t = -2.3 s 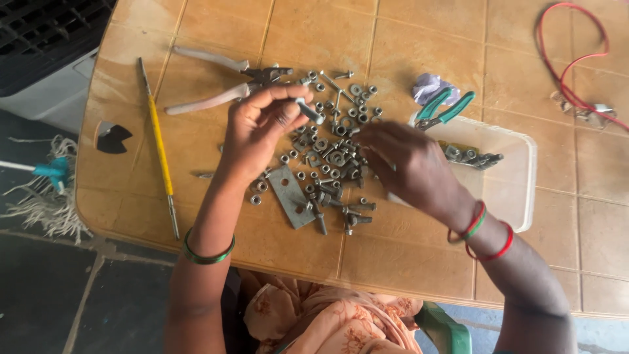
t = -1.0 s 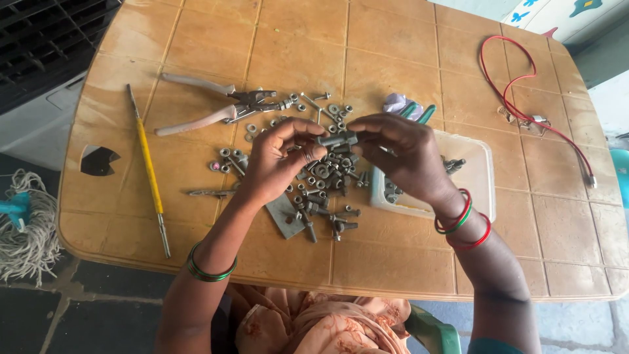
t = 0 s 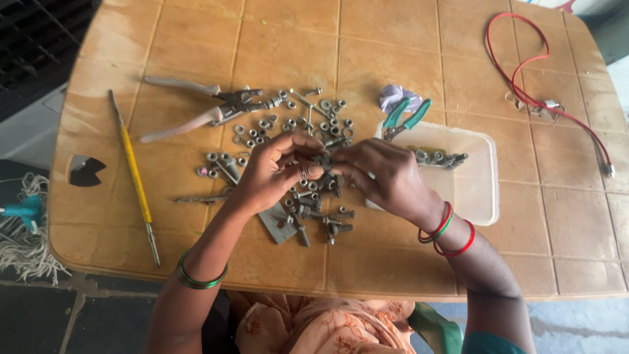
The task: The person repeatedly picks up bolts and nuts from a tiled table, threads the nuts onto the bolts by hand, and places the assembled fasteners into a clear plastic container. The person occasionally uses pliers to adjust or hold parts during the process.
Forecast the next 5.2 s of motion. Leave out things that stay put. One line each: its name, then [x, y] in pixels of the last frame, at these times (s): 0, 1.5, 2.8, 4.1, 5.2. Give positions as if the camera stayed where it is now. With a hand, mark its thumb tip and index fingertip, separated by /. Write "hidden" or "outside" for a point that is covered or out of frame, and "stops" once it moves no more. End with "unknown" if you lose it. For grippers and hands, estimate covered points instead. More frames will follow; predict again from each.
large steel bolt: [320, 161] [324, 147] [337, 152] [333, 166] [313, 138]
square steel washer: [325, 161] [319, 146] [327, 154] [332, 166] [308, 139]
square steel nut: hidden hidden [358, 151] [339, 166] [320, 135]
left hand: [319, 171]/[319, 150] [313, 156]/[312, 142] [319, 166]/[319, 150] [323, 171]/[324, 160] [302, 149]/[298, 133]
right hand: [340, 169]/[333, 154] [354, 160]/[347, 152] [367, 164]/[363, 138] [349, 175]/[346, 153] [336, 179]/[332, 169]

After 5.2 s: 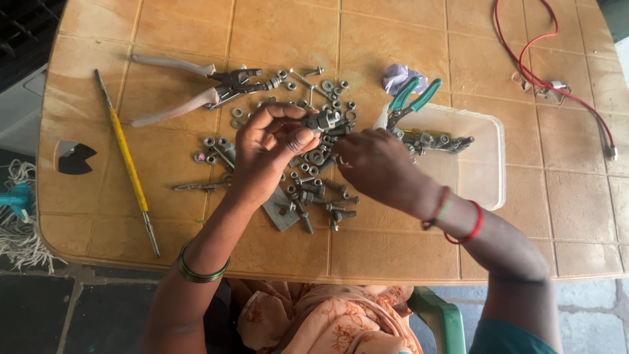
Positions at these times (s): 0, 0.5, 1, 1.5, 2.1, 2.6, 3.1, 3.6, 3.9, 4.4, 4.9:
large steel bolt: [318, 122] [347, 147] [351, 165] [357, 180] [356, 178] [354, 169] [356, 169] [380, 162] [391, 159] [407, 155] [402, 155]
square steel washer: [313, 123] [340, 148] [348, 165] hidden hidden hidden hidden hidden hidden hidden hidden
square steel nut: [326, 119] [352, 147] [360, 165] [362, 181] [363, 179] [359, 170] [362, 170] hidden hidden hidden hidden
steel hex nut: [342, 160] [367, 144] [372, 164] [378, 188] [376, 184] [368, 173] [377, 175] hidden hidden hidden hidden
left hand: [307, 134]/[303, 117] [328, 156]/[324, 139] [339, 173]/[336, 160] [343, 179]/[343, 166] [343, 182]/[339, 173] [340, 170]/[339, 159] [342, 173]/[340, 163] [348, 183]/[349, 166] [339, 174]/[345, 147] [329, 181]/[330, 154] [342, 203]/[349, 172]
right hand: [342, 165]/[337, 154] [374, 155]/[368, 130] [387, 174]/[377, 156] [375, 211]/[381, 164] [385, 200]/[382, 174] [381, 192]/[384, 156] [386, 188]/[380, 161] [375, 194]/[363, 174] [424, 172]/[416, 156] [424, 169]/[433, 171] [425, 169]/[425, 164]

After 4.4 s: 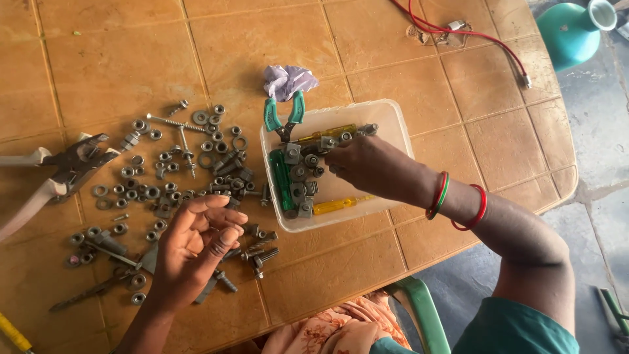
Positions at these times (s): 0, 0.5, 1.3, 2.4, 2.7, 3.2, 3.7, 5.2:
left hand: [231, 235]/[225, 201] [255, 253]/[252, 214] [257, 253]/[256, 217] [206, 208]/[204, 191] [196, 205]/[192, 196] [173, 210]/[163, 202] [160, 218]/[169, 209] [189, 210]/[195, 200]
right hand: [337, 173]/[346, 172] [337, 173]/[335, 168] [332, 171]/[325, 161] [303, 271]/[293, 255] [239, 276]/[227, 267] [214, 289]/[198, 277] [215, 285]/[204, 274] [254, 251]/[236, 249]

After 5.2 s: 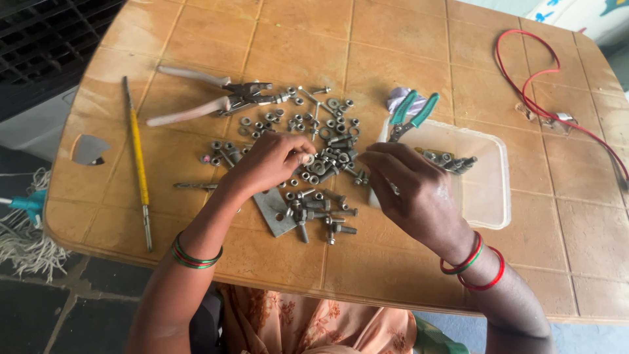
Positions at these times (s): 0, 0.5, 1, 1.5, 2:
small round steel washer: [309, 159] [321, 168] [323, 157] [317, 166] hidden
small thin bolt: [358, 159] [340, 169] [337, 161] [338, 167] [337, 172]
left hand: [305, 155]/[312, 149] [320, 176]/[323, 153] [322, 164]/[323, 154] [319, 166]/[322, 157] [283, 189]/[278, 178]
right hand: [371, 172]/[363, 161] [353, 177]/[348, 167] [348, 174]/[344, 163] [344, 180]/[341, 171] [342, 182]/[339, 173]

